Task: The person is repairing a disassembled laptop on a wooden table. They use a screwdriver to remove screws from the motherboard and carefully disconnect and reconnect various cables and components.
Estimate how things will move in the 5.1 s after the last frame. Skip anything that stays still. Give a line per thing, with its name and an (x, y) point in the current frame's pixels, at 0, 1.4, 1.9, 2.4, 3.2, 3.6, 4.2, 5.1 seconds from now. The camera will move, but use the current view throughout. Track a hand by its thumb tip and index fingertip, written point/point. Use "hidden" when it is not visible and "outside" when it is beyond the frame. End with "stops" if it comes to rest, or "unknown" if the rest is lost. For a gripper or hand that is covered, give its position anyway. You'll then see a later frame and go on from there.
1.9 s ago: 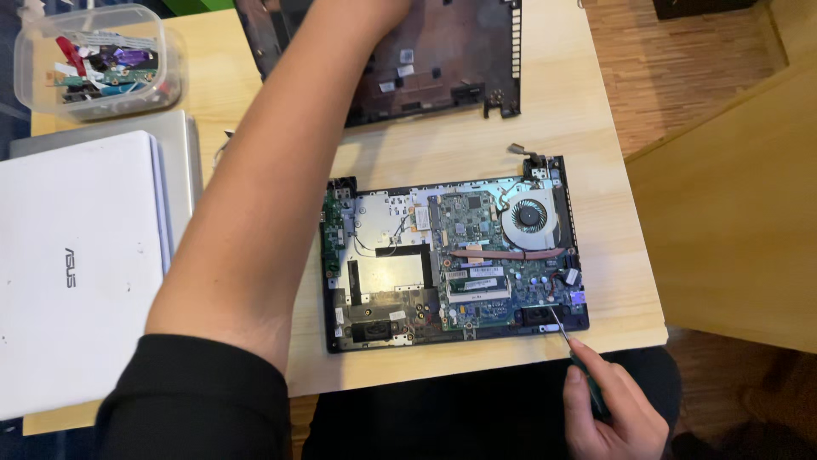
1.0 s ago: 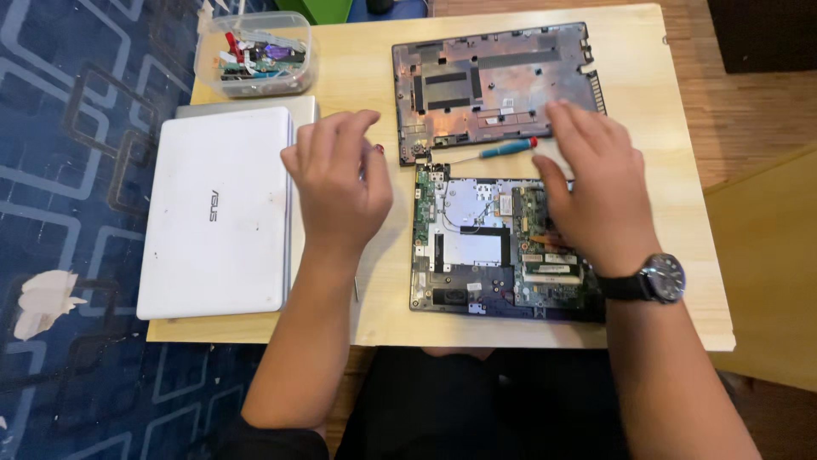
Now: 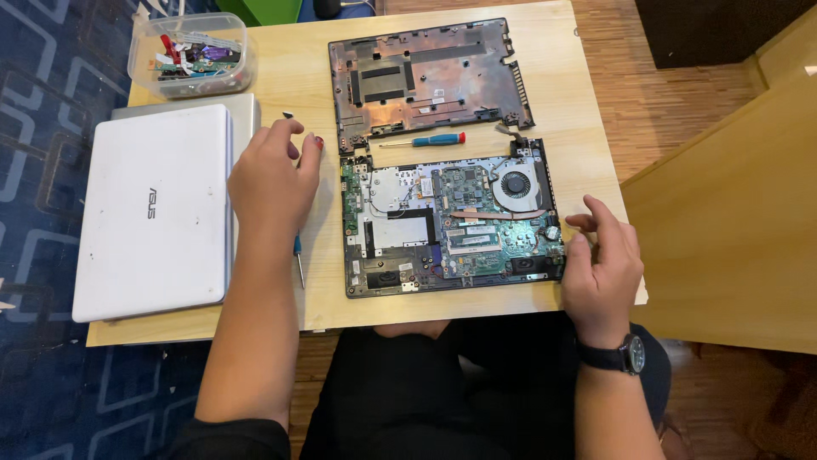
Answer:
copper heat pipe with black heatsink: (507, 216) (499, 218) (483, 208) (486, 206) (498, 215) (503, 216) (496, 217) (506, 220)
left hand: (308, 139)/(299, 134) (477, 269)/(458, 209) (478, 266)/(451, 207) (475, 263)/(448, 206) (475, 265)/(476, 218) stops
right hand: (579, 235)/(584, 199) (518, 225)/(514, 215) (502, 213)/(508, 211) (491, 200)/(504, 202) (520, 202)/(514, 196) (542, 202)/(544, 182) (512, 214)/(507, 206) (543, 192)/(551, 183)

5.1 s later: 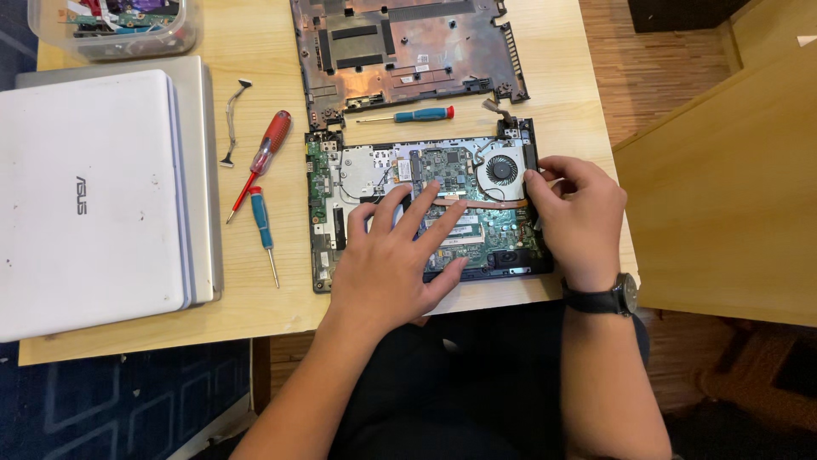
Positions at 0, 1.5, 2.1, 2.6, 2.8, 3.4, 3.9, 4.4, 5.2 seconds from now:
teal screwdriver with red cap: (266, 233) (266, 233) (266, 233) (266, 233) (266, 233) (298, 237) (546, 288) (512, 260) (592, 207)
copper heat pipe with black heatsink: (492, 204) (454, 69) (454, 81) stops
open laptop chassis with motherboard: (428, 210) (428, 210) (428, 210) (428, 210) (428, 210) (428, 210) (428, 210) (437, 208) (498, 214)
left hand: (461, 260)/(464, 207) (443, 255)/(448, 199) (438, 262)/(448, 241) (156, 259)/(138, 243) (236, 257)/(220, 239) (294, 262)/(270, 250) (458, 272)/(466, 239) (329, 121)/(309, 133) (388, 183)/(377, 167)
right hand: (532, 174)/(541, 164) (502, 48)/(513, 44) (568, 237)/(566, 219) (544, 240)/(550, 216) (546, 236)/(546, 220) (554, 234)/(554, 221) (581, 258)/(569, 263) (529, 221)/(517, 239) (637, 180)/(623, 202)

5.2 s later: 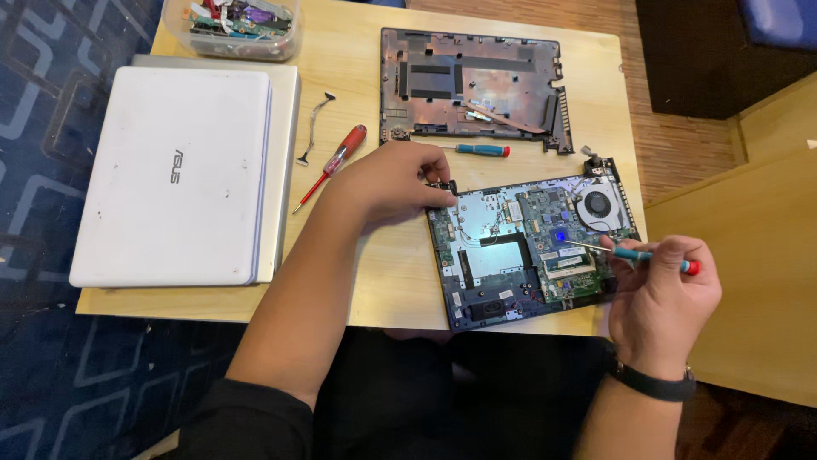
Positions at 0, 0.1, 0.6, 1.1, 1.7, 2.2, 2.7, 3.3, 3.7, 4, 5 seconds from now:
teal screwdriver with red cap: (631, 254) (589, 260) (500, 262) (499, 261) hidden hidden hidden hidden hidden hidden hidden
left hand: (452, 203)/(443, 187) (449, 228)/(448, 188) (441, 236)/(443, 187) stops
right hand: (682, 235)/(663, 254) (590, 234)/(613, 251) (495, 235)/(507, 257) (492, 233)/(508, 255) (448, 258)/(466, 249) (441, 255)/(478, 247) (456, 271)/(453, 246) (467, 263)/(453, 260) (458, 268)/(467, 273) (455, 250)/(463, 255) (470, 264)/(444, 235)

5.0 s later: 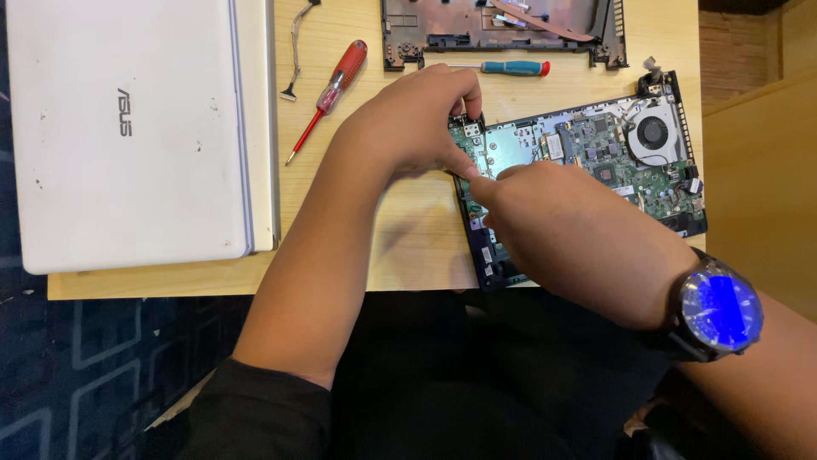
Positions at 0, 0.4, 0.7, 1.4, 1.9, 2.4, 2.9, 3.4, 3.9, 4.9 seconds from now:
teal screwdriver with red cap: hidden (497, 207) (528, 161) (513, 148) hidden hidden hidden (502, 143) stops
right hand: (508, 218)/(474, 183) (518, 211)/(510, 220) (521, 168)/(530, 172) (486, 144)/(531, 147) (484, 143)/(491, 142) (490, 159)/(535, 163) (515, 150)/(464, 174) (524, 161)/(460, 112) (473, 113)/(481, 91) (487, 157)/(460, 77)

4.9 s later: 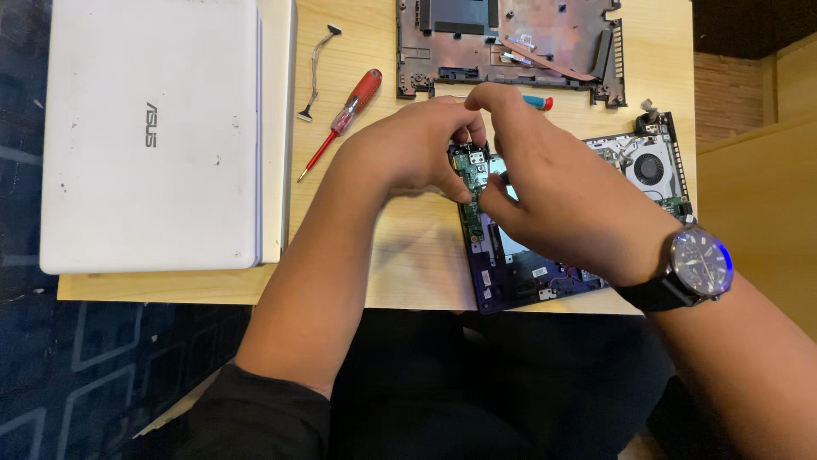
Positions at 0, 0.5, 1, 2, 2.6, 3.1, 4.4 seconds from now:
teal screwdriver with red cap: (504, 179) (516, 173) (527, 167) (522, 168) (527, 149) (551, 138) (591, 105)
left hand: (459, 203)/(475, 150) (460, 204)/(476, 149) (460, 203)/(475, 151) (462, 204)/(476, 149) (468, 202)/(481, 153) (475, 201)/(493, 166) (467, 198)/(466, 182)
right hand: (493, 188)/(471, 113) (500, 154)/(499, 73) (498, 169)/(517, 114) (494, 178)/(502, 104) (489, 136)/(502, 89) (534, 129)/(522, 87) (604, 79)/(614, 35)

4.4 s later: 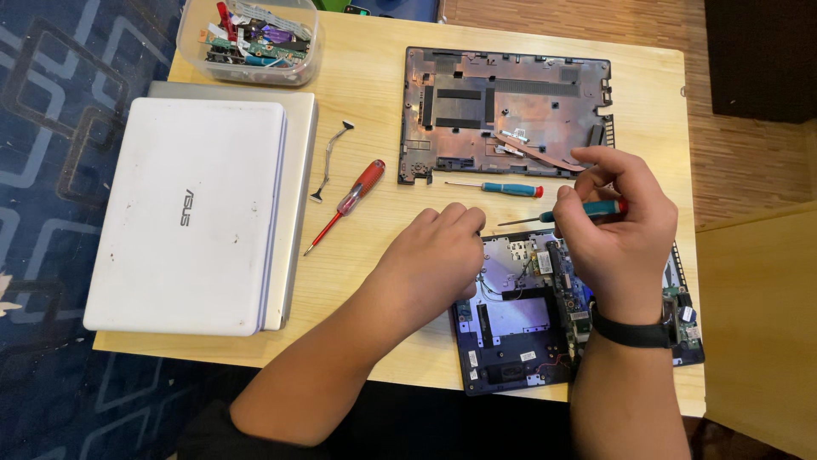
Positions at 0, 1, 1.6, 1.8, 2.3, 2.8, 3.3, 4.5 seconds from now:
teal screwdriver with red cap: (562, 213) (521, 236) (516, 247) (496, 250) (491, 255) (484, 260) (491, 262) hidden
left hand: (459, 278)/(458, 264) (401, 231)/(413, 216) (405, 230)/(416, 210) (411, 215)/(423, 209) (415, 203)/(429, 200) (430, 211)/(441, 203) (431, 210)/(446, 207) (454, 243)/(478, 251)
right hand: (573, 190)/(578, 157) (507, 226)/(489, 201) (500, 230)/(482, 207) (478, 246)/(520, 272) (476, 271)/(492, 270) (468, 265)/(475, 266) (468, 268)/(482, 250) (391, 239)/(420, 127)

